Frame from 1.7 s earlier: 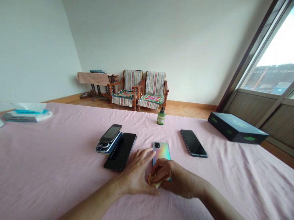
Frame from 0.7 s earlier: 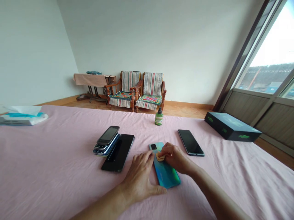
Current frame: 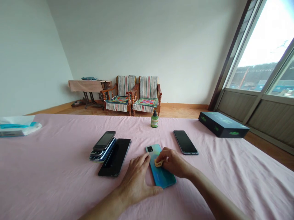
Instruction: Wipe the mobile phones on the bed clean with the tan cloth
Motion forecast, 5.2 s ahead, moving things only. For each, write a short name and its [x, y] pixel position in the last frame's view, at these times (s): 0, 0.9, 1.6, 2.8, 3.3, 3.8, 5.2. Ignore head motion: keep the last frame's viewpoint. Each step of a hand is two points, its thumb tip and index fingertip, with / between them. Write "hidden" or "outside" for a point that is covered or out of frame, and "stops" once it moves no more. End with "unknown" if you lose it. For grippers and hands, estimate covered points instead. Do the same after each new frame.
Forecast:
tan cloth: [158, 162] [166, 160] [163, 166] [202, 152] [202, 151] [192, 151] [194, 151]
phone with iridescent blue back: [160, 166] [158, 165] [144, 161] hidden [183, 139] [184, 140] [186, 140]
left hand: [161, 193]/[153, 157] [160, 186]/[158, 160] [143, 158]/[144, 160] unknown
right hand: [166, 163]/[156, 164] [160, 154]/[161, 157] [157, 158]/[157, 162] [211, 145]/[203, 144] [211, 145]/[204, 144] [198, 145]/[192, 144] [198, 145]/[194, 143]

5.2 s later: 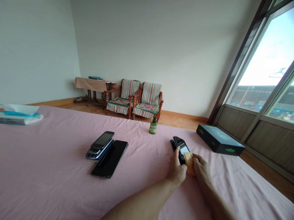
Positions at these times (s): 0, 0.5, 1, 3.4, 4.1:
tan cloth: [189, 163] [190, 164] [190, 162] hidden [187, 157]
phone with iridescent blue back: [182, 150] [183, 150] [182, 148] [178, 138] [185, 146]
left hand: [184, 169]/[179, 147] [184, 166]/[179, 146] [175, 147]/[175, 144] unknown
right hand: [194, 157]/[190, 154] [194, 157]/[190, 154] [195, 156]/[191, 153] [178, 154]/[172, 155] [194, 153]/[188, 153]

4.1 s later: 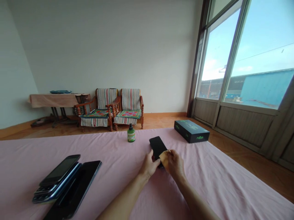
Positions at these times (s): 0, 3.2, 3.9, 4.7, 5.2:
tan cloth: [164, 158] [141, 167] [134, 182] [137, 178] [144, 171]
large black smartphone: [77, 189] [77, 189] [82, 188] [88, 182] [128, 189]
left hand: [163, 160]/[160, 151] [149, 166]/[150, 158] [79, 210]/[75, 191] [75, 201]/[94, 182] outside/[135, 196]
right hand: [169, 152]/[165, 153] [143, 156]/[144, 165] [136, 167]/[140, 177] [139, 163]/[141, 173] [147, 158]/[146, 165]

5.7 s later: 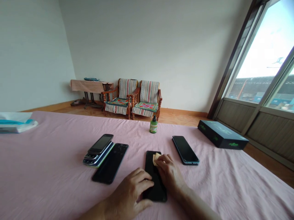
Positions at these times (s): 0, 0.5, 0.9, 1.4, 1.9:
tan cloth: [156, 159] [153, 154] [155, 159] [151, 154] [150, 151]
right hand: [160, 164]/[153, 165] [157, 160]/[150, 159] [153, 166]/[146, 160] [151, 160]/[143, 156] [150, 157]/[142, 155]

